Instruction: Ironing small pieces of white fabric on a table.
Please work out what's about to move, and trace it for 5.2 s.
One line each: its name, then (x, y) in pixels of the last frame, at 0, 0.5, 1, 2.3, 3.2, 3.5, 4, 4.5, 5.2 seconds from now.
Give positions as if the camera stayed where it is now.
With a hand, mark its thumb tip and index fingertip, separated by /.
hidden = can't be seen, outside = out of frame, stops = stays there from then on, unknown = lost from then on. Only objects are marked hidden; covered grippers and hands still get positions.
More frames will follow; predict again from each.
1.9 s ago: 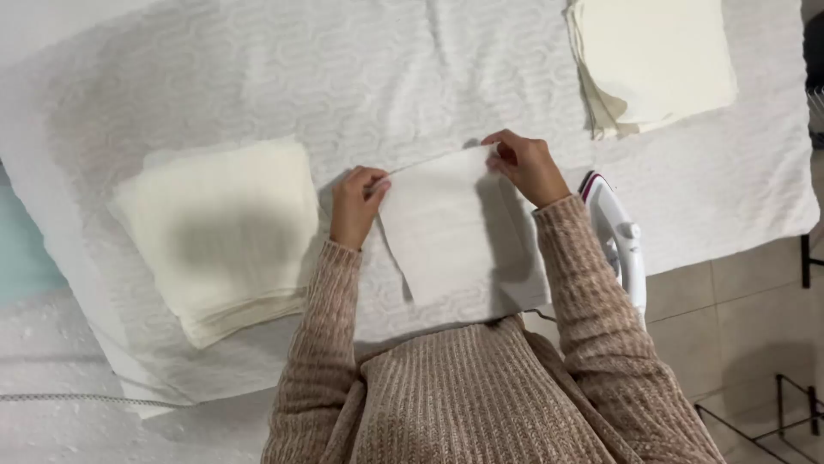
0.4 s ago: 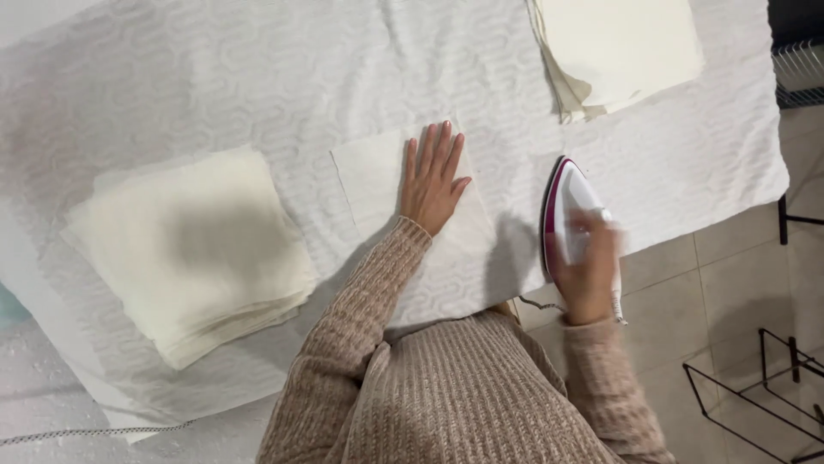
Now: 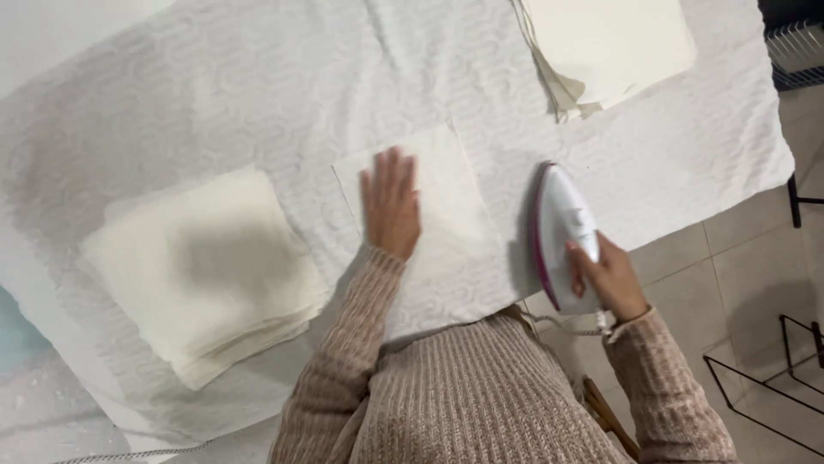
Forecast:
white and magenta iron: (564, 238) (451, 152) (417, 148) (368, 172) (436, 215) (464, 209) (493, 210) (488, 202) (441, 127)
small white fabric square: (422, 206) (418, 179) stops
left hand: (415, 187)/(412, 153) (345, 215)/(334, 188) (323, 211)/(306, 185) (317, 211)/(292, 181) (373, 187)/(349, 155) (417, 186)/(407, 153) (428, 193)/(410, 158) (422, 197)/(405, 163) (352, 240)/(311, 212)
right hand: (565, 241)/(570, 267) (444, 151)/(466, 156) (402, 148)/(431, 148) (358, 171)/(383, 184) (427, 220)/(442, 235) (455, 211)/(467, 229) (487, 214)/(494, 235) (481, 203)/(488, 220) (424, 120)/(454, 126)

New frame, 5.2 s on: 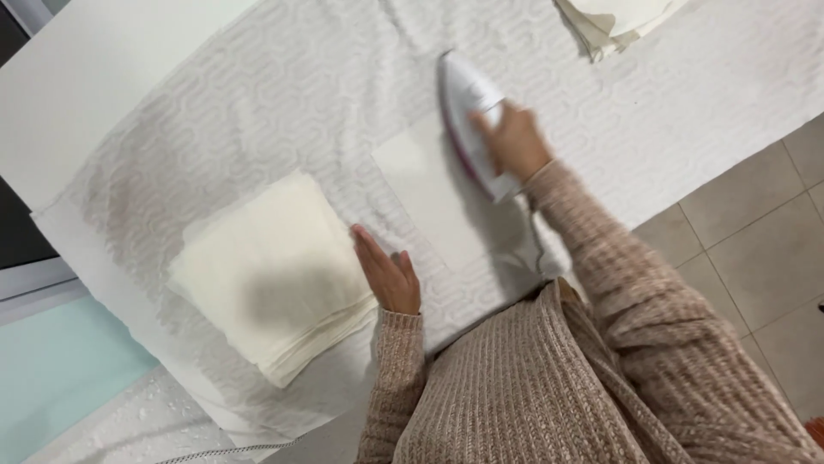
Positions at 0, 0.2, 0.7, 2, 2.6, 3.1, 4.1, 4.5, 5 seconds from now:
white and magenta iron: (475, 124) (457, 141) (391, 145) (480, 96) (435, 221) (431, 231) (626, 164) (620, 119) (620, 119)
small white fabric square: (457, 184) (457, 184) (457, 184) (457, 184) (457, 184) (457, 184) (457, 184) (455, 164) (451, 156)
left hand: (407, 249)/(365, 229) (400, 246)/(362, 225) (404, 238)/(367, 216) (422, 144)/(390, 119) (358, 243)/(328, 216) (374, 238)/(351, 211) (411, 164)/(379, 128) (396, 133)/(375, 122) (391, 130)/(376, 120)
right hand: (456, 120)/(488, 119) (447, 137)/(473, 149) (385, 141)/(411, 137) (472, 94)/(493, 114) (416, 240)/(439, 229) (423, 239)/(439, 242) (630, 171)/(662, 155) (468, 89)/(470, 65) (463, 88)/(464, 54)

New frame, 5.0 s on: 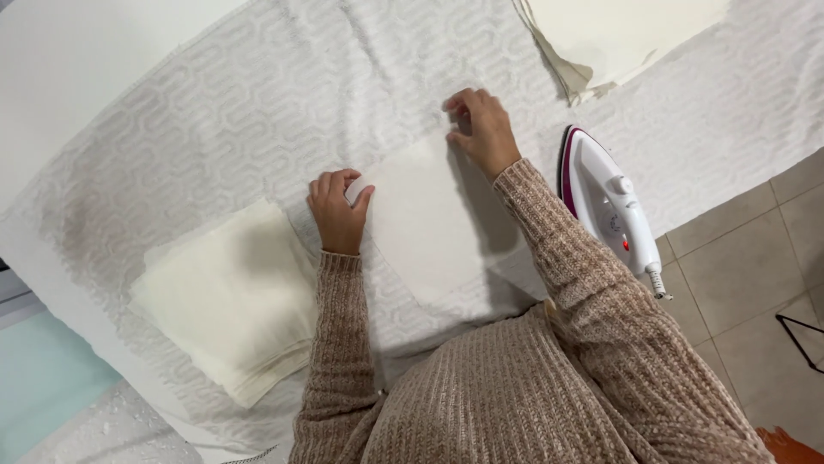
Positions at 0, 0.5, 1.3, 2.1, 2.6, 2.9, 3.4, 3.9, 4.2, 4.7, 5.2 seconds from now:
white and magenta iron: (606, 200) (606, 200) (606, 200) (606, 200) (606, 200) (606, 200) (581, 223) (572, 235) (560, 228) (543, 221) (523, 208)
small white fabric square: (435, 214) (449, 238) (424, 287) (427, 253) (427, 256) (432, 256) (432, 256) (430, 257) (429, 261) (424, 262) (419, 256)
left hand: (375, 185)/(358, 177) (383, 220)/(377, 219) (390, 226)/(388, 219) (474, 202)/(476, 200) (475, 203)/(483, 204) (475, 203)/(488, 205) (479, 204)/(491, 207) (479, 206)/(490, 206) (459, 200)/(464, 199) (452, 200)/(456, 197) (429, 189)/(430, 188)
right hand: (449, 139)/(450, 108) (469, 174)/(465, 161) (489, 228)/(490, 218) (495, 205)/(493, 193) (494, 210)/(493, 196) (499, 215)/(499, 205) (574, 217)/(595, 223) (552, 247)/(574, 237) (539, 244)/(562, 231) (526, 237)/(549, 223) (504, 224)/(526, 208)

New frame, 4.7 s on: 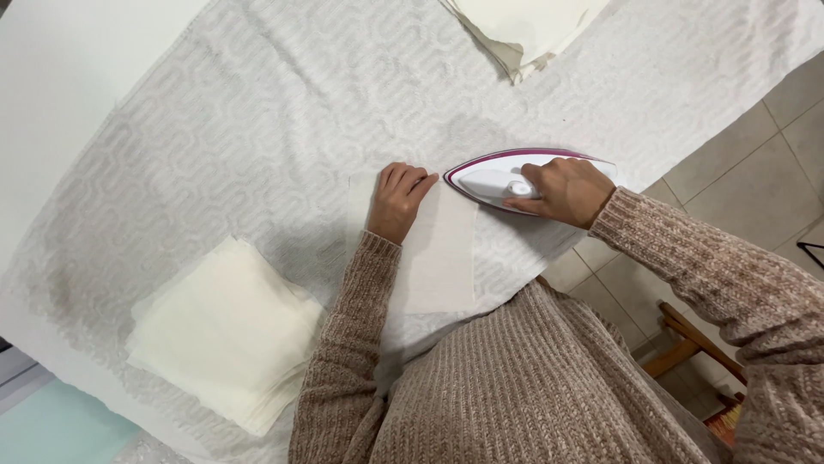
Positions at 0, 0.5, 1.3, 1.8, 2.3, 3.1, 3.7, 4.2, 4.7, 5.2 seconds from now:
white and magenta iron: (523, 182) (500, 172) (466, 157) (451, 151) (419, 146) (442, 159) (549, 188) (517, 168) (514, 158) (514, 157)
small white fabric square: (412, 244) (406, 239) (397, 228) (392, 224) (391, 222) (399, 225) (409, 228) stops
left hand: (431, 177)/(435, 174) (406, 170)/(407, 169) (337, 161)/(337, 160) (330, 153)/(334, 157) (325, 152)/(328, 155) (354, 188)/(346, 154) (381, 190)/(366, 159) (379, 191)/(372, 161) (406, 156)/(412, 147) (400, 162)/(404, 158)
right hand: (511, 203)/(534, 185) (486, 193)/(508, 174) (454, 180)/(477, 160) (437, 170)/(462, 151) (406, 170)/(432, 148) (423, 175)/(445, 153) (526, 195)/(553, 183) (493, 179)/(516, 157) (497, 170)/(523, 154) (493, 178)/(518, 161)

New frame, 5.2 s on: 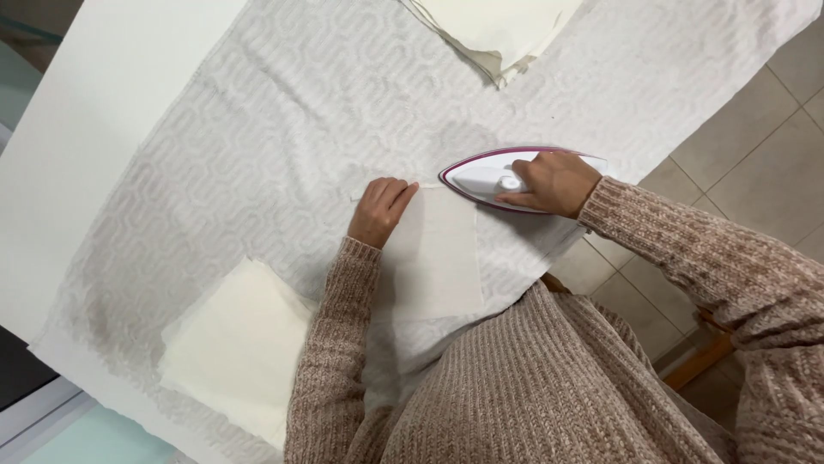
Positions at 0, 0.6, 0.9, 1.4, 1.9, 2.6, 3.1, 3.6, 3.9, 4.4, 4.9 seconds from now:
white and magenta iron: (519, 179) (506, 178) (552, 167) (546, 160) stops
small white fabric square: (420, 251) (420, 256) (420, 256) (422, 257) (369, 269) (380, 208) (410, 245) (437, 258) (410, 217) stops
left hand: (410, 188)/(414, 184) (411, 192)/(414, 181) (414, 200)/(400, 182) (427, 222)/(425, 209) (305, 272)/(294, 263) (381, 189)/(354, 129) (387, 283)/(384, 274) (347, 247)/(341, 242) (350, 216)/(340, 217) (349, 199)/(328, 191) (388, 163)/(376, 148)
right hand: (501, 198)/(525, 181) (488, 195)/(512, 180) (537, 171)/(564, 157) (457, 272)/(462, 214) (453, 268)/(448, 261) (438, 213)/(437, 202) (465, 247)/(460, 239) (438, 179)/(433, 170) (422, 151)/(419, 142) (412, 128)/(401, 122) (417, 124)/(411, 121)

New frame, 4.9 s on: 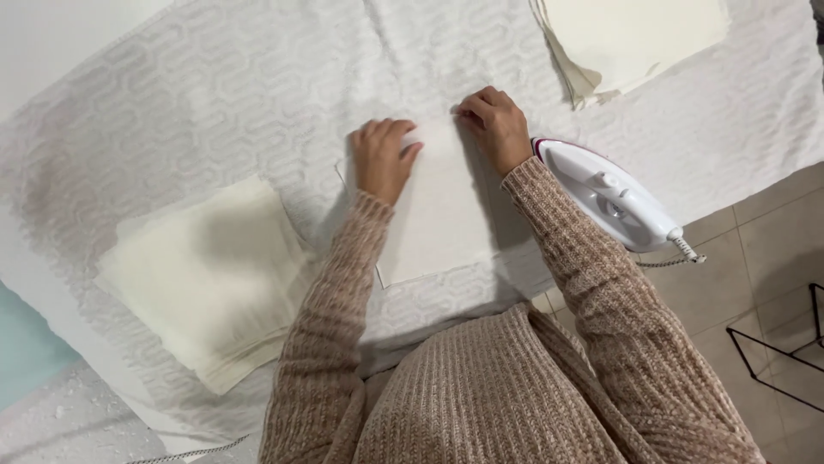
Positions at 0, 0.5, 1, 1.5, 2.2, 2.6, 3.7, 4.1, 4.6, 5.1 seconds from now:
white and magenta iron: (605, 195) (605, 195) (605, 195) (605, 195) (591, 189) (516, 146) (445, 132) (417, 142) (402, 150) (427, 148)
left hand: (418, 144)/(412, 125) (363, 162)/(358, 150) (332, 152)/(337, 148) (448, 165)/(444, 126) (467, 170)/(456, 124) (467, 169)/(455, 131) (332, 159)/(336, 155) (330, 156)/(332, 151) (304, 179)/(312, 169) (359, 193)/(345, 165)
right hand: (463, 115)/(458, 110) (457, 115)/(458, 112) (459, 116)/(457, 118) (457, 117)/(454, 117) (601, 210)/(613, 181) (520, 151)/(548, 138) (452, 144)/(470, 116) (425, 152)/(445, 127) (408, 158)/(427, 127) (423, 147)/(445, 120)

